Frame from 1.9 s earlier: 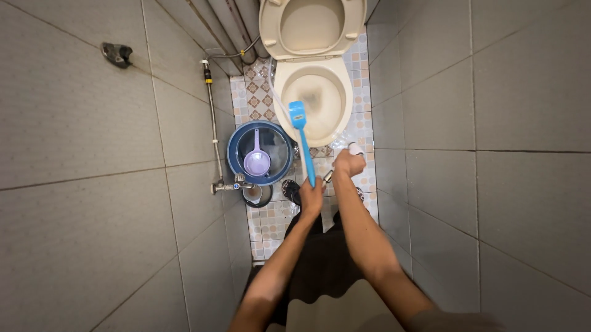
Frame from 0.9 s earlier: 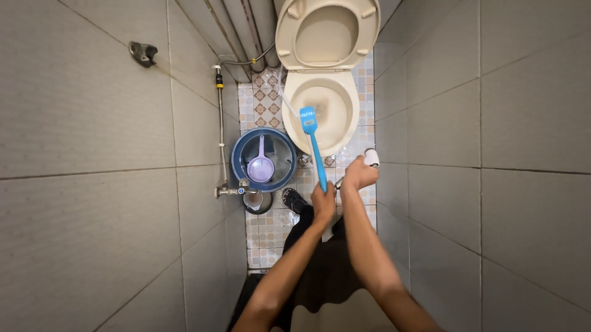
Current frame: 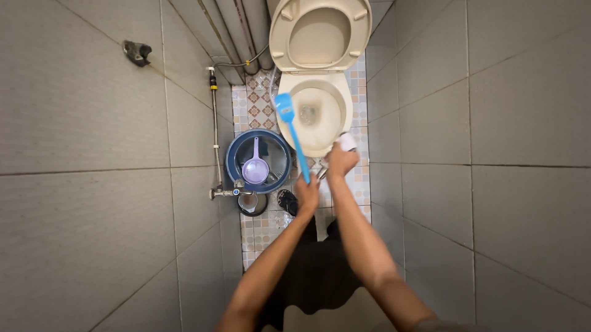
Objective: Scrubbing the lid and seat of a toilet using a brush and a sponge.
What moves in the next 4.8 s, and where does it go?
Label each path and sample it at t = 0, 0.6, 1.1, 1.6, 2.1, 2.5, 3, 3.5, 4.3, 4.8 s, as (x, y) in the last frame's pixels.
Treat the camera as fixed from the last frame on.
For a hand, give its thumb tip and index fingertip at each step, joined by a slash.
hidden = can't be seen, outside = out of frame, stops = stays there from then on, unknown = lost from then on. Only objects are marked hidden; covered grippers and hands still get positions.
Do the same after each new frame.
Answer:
blue toilet brush: (294, 134) (325, 148) (296, 148) (316, 122) (312, 88) (252, 81) (235, 96) (217, 113) (189, 152) (207, 140)
white bidet sprayer: (344, 145) (370, 178) (347, 161) (372, 149) (360, 104) (302, 84) (283, 93) (266, 111) (243, 170) (267, 158)
cream toilet seat: (319, 33) (319, 33) (319, 33) (319, 33) (319, 33) (319, 33) (318, 26) (320, 79) (315, 110) (310, 91)
left hand: (314, 173)/(317, 179) (331, 189)/(330, 197) (313, 185)/(315, 191) (329, 166)/(330, 175) (341, 132)/(332, 145) (303, 114)/(299, 129) (290, 122)/(293, 139) (272, 139)/(272, 158) (255, 185)/(258, 193) (275, 176)/(269, 188)
right hand: (337, 141)/(334, 148) (364, 174)/(361, 177) (337, 158)/(336, 161) (362, 143)/(363, 148) (351, 99)/(352, 104) (352, 37)/(348, 42) outside (334, 99)/(330, 93) (319, 150)/(312, 147) (324, 52)/(326, 50)

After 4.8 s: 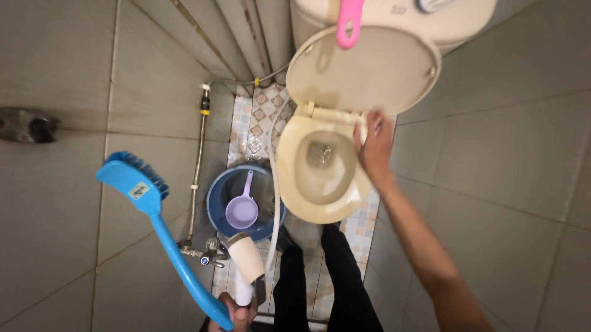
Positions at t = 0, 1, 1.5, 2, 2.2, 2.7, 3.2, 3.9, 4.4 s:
blue toilet brush: (162, 231) (155, 239) (127, 225) (150, 224) (168, 226) (271, 238) (313, 237) (325, 247) (305, 228)
white bidet sprayer: (246, 266) (237, 265) (212, 270) (231, 274) (250, 265) (305, 315) (336, 312) (360, 315) (342, 307)
cream toilet lid: (363, 72) (355, 114) (328, 165) (331, 161) (332, 168) stops
left hand: (248, 308)/(237, 321) (235, 309)/(226, 327) (208, 315)/(198, 331) (226, 311)/(212, 326) (237, 308)/(223, 323) (274, 326)/(279, 326) (296, 299)/(288, 288) (309, 275)/(297, 280) (291, 260)/(281, 263)
right hand: (359, 123)/(362, 119) (377, 123)/(383, 123) (319, 228)/(313, 224) (316, 222)/(314, 218) (294, 238)/(299, 232) (300, 307)/(296, 301) (331, 300)/(330, 306) (355, 300)/(350, 310) (333, 293)/(326, 303)

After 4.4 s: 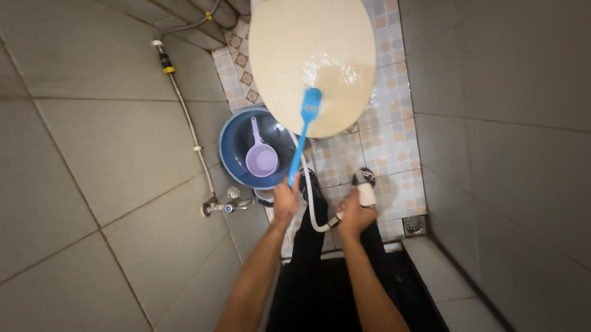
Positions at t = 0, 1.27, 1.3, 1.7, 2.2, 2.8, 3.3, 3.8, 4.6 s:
blue toilet brush: (303, 136) (327, 72) (325, 75) (357, 112) (331, 121) (360, 137) (352, 144) (338, 141) (293, 129)
white bidet sprayer: (363, 196) (379, 168) (377, 167) (363, 167) (349, 162) (375, 162) (367, 166) (352, 180) (337, 172)
blue plastic bucket: (260, 148) (260, 148) (260, 148) (260, 148) (260, 148) (266, 141) (269, 167) (270, 185) (270, 185)
left hand: (299, 173)/(295, 182) (312, 107)/(303, 121) (312, 111)/(305, 126) (334, 168)/(335, 169) (273, 193)/(283, 191) (282, 181)/(288, 181) (275, 205)/(275, 203) (268, 221)/(270, 225) (289, 179)/(295, 184)
right hand: (348, 186)/(343, 198) (369, 154)/(367, 164) (365, 156)/(364, 165) (348, 159)/(351, 163) (325, 160)/(337, 154) (360, 159)/(368, 161) (350, 161)/(361, 160) (332, 178)/(343, 171) (319, 163)/(323, 165)

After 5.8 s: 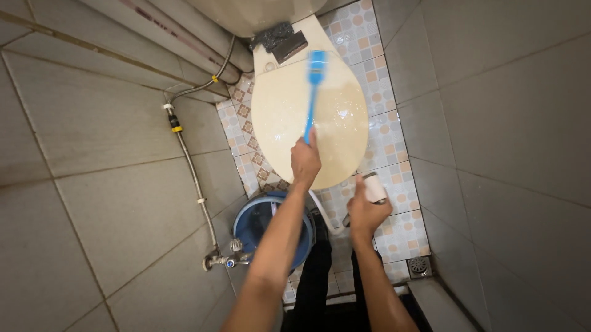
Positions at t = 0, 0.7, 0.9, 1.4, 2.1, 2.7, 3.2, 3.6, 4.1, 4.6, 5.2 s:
blue toilet brush: (313, 95) (278, 113) (293, 108) (301, 100) (318, 113) (298, 122) (291, 141) (313, 121) (305, 97) (301, 96) (336, 100)
white bidet sprayer: (371, 192) (360, 191) (372, 195) (377, 199) (377, 207) (368, 221) (359, 227) (368, 228) (388, 222) (374, 171) (388, 192)
left hand: (311, 132)/(310, 147) (291, 149)/(294, 160) (308, 144)/(307, 154) (312, 137)/(311, 149) (310, 144)/(308, 156) (300, 155)/(302, 170) (292, 178)/(294, 190) (311, 155)/(308, 167) (304, 133)/(299, 147) (302, 132)/(297, 145) (318, 130)/(303, 141)
right hand: (356, 178)/(356, 194) (346, 178)/(348, 196) (354, 183)/(355, 200) (360, 186)/(358, 204) (360, 190)/(357, 209) (354, 207)/(355, 215) (344, 216)/(346, 226) (352, 214)/(348, 230) (371, 204)/(365, 218) (361, 158)/(364, 172) (376, 183)/(370, 196)

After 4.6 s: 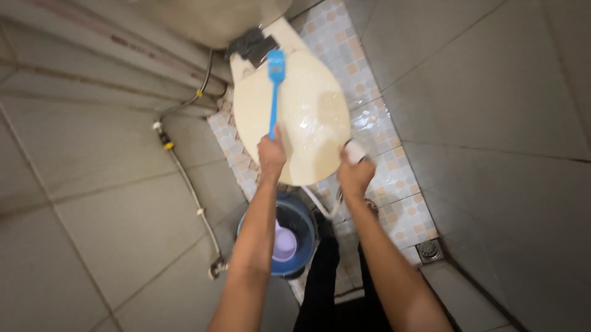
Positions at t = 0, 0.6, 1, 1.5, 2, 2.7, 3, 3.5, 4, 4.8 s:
blue toilet brush: (275, 94) (308, 92) (308, 125) (313, 148) (297, 149) (297, 95) (315, 146) (304, 167) (296, 168) (297, 99)
white bidet sprayer: (354, 155) (369, 174) (374, 200) (374, 212) (362, 216) (361, 200) (360, 214) (363, 226) (356, 231) (348, 195)
left hand: (280, 128)/(279, 141) (294, 124)/(284, 137) (295, 155)/(279, 166) (291, 166)/(273, 170) (275, 169)/(263, 182) (287, 125)/(277, 140) (296, 162)/(280, 173) (283, 187)/(268, 195) (276, 194)/(263, 202) (290, 129)/(283, 144)
right hand: (339, 144)/(344, 157) (356, 166)/(353, 179) (362, 190)/(360, 196) (362, 198)/(359, 209) (352, 205)/(348, 217) (350, 186)/(345, 201) (349, 202)/(344, 216) (352, 214)/(347, 228) (344, 218)/(340, 232) (336, 185)/(335, 189)

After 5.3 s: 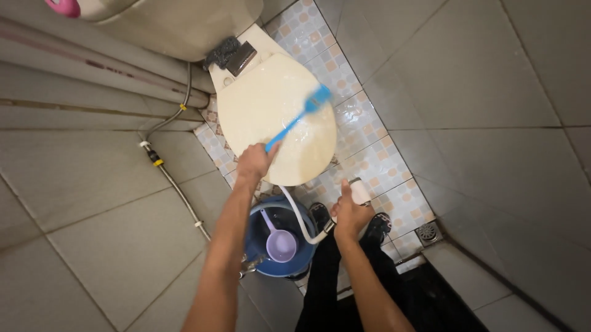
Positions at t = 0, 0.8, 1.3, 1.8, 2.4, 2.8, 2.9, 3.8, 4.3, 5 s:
blue toilet brush: (296, 120) (287, 141) (279, 107) (281, 165) (282, 175) (271, 143) (261, 132) (279, 165) (281, 196) (273, 204)
white bidet sprayer: (357, 194) (368, 219) (363, 211) (356, 227) (358, 234) (353, 228) (353, 222) (345, 228) (353, 247) (349, 245)
left hand: (281, 144)/(268, 158) (273, 169)/(260, 180) (271, 136)/(257, 151) (263, 191)/(248, 200) (265, 201)/(253, 212) (252, 168)/(247, 184) (251, 162)/(246, 178) (263, 190)/(253, 206) (269, 223)/(260, 235) (264, 232)/(253, 244)
right hand: (344, 184)/(342, 195) (354, 208)/(353, 218) (348, 201)/(347, 215) (343, 215)/(340, 227) (345, 221)/(344, 234) (339, 216)/(338, 230) (339, 213)/(337, 227) (333, 217)/(332, 231) (341, 232)/(340, 245) (335, 232)/(335, 245)

